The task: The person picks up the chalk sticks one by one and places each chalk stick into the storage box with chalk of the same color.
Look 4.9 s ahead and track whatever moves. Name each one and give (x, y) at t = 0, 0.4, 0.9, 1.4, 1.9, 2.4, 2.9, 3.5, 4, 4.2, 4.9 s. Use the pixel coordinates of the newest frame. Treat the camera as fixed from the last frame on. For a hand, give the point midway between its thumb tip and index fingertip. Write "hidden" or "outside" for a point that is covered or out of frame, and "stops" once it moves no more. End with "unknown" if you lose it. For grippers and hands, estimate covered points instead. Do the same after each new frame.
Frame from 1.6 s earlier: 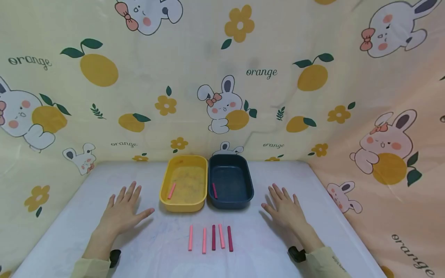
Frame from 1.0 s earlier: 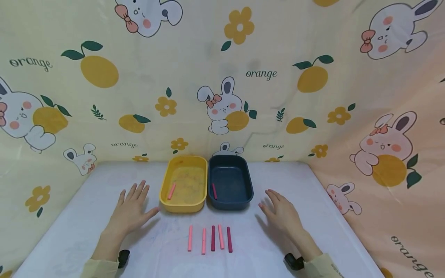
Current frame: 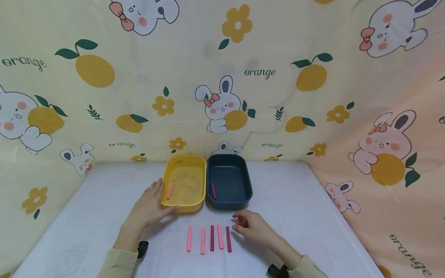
dark red chalk stick: (229, 239) (229, 239) (229, 241) (230, 241) (230, 238) (229, 216) (226, 197) (223, 187) (223, 187) (222, 188) (220, 191)
right hand: (236, 224) (230, 229) (228, 233) (229, 232) (229, 228) (231, 207) (228, 188) (227, 178) (225, 179) (224, 180) (222, 183)

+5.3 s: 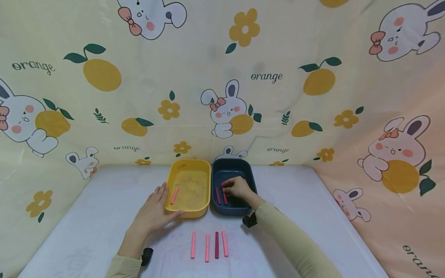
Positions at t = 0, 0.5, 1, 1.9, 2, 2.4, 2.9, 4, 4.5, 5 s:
right hand: (226, 188) (226, 189) (226, 189) (227, 187) (226, 189) (227, 204) (229, 225) (224, 240) stops

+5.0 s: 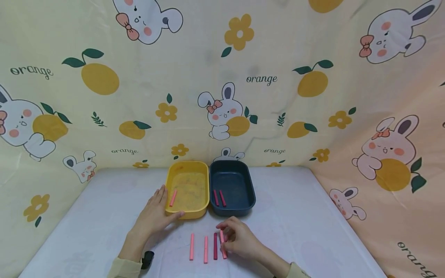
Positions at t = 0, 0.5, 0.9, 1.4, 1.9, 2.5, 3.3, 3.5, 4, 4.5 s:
pink chalk stick: (223, 244) (222, 245) (222, 245) (219, 235) (218, 218) (211, 203) (196, 196) (192, 196) (185, 195) (179, 198)
right hand: (222, 238) (222, 239) (222, 238) (221, 224) (221, 206) (215, 193) (201, 187) (197, 186) (189, 185) (182, 189)

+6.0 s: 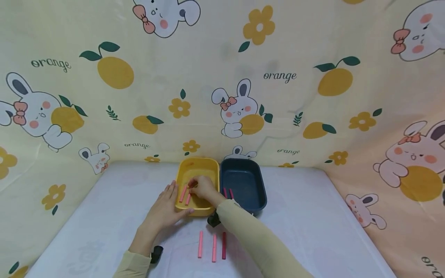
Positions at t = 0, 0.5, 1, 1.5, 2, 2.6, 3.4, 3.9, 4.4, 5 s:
right hand: (193, 188) (193, 186) (197, 183) (208, 185) (222, 199) (232, 223) (223, 242) (222, 244) (221, 243) (222, 240)

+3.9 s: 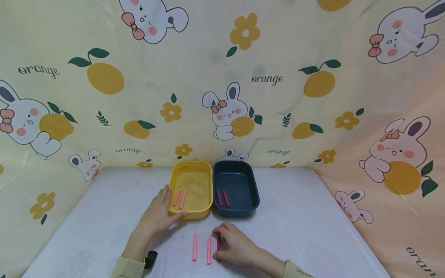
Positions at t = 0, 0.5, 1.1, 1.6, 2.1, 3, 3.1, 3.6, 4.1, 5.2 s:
dark red chalk stick: (218, 246) (219, 246) (220, 247) (220, 243) (224, 232) (230, 203) (230, 201) (231, 194) (231, 192) (230, 198)
right hand: (216, 245) (215, 245) (216, 241) (219, 237) (224, 225) (232, 194) (233, 191) (234, 184) (233, 185) (232, 192)

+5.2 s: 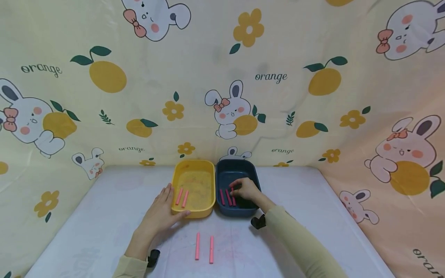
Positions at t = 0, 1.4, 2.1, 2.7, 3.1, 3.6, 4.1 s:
right hand: (234, 191) (235, 189) (228, 192) (221, 207) (218, 223) (213, 241) (212, 247)

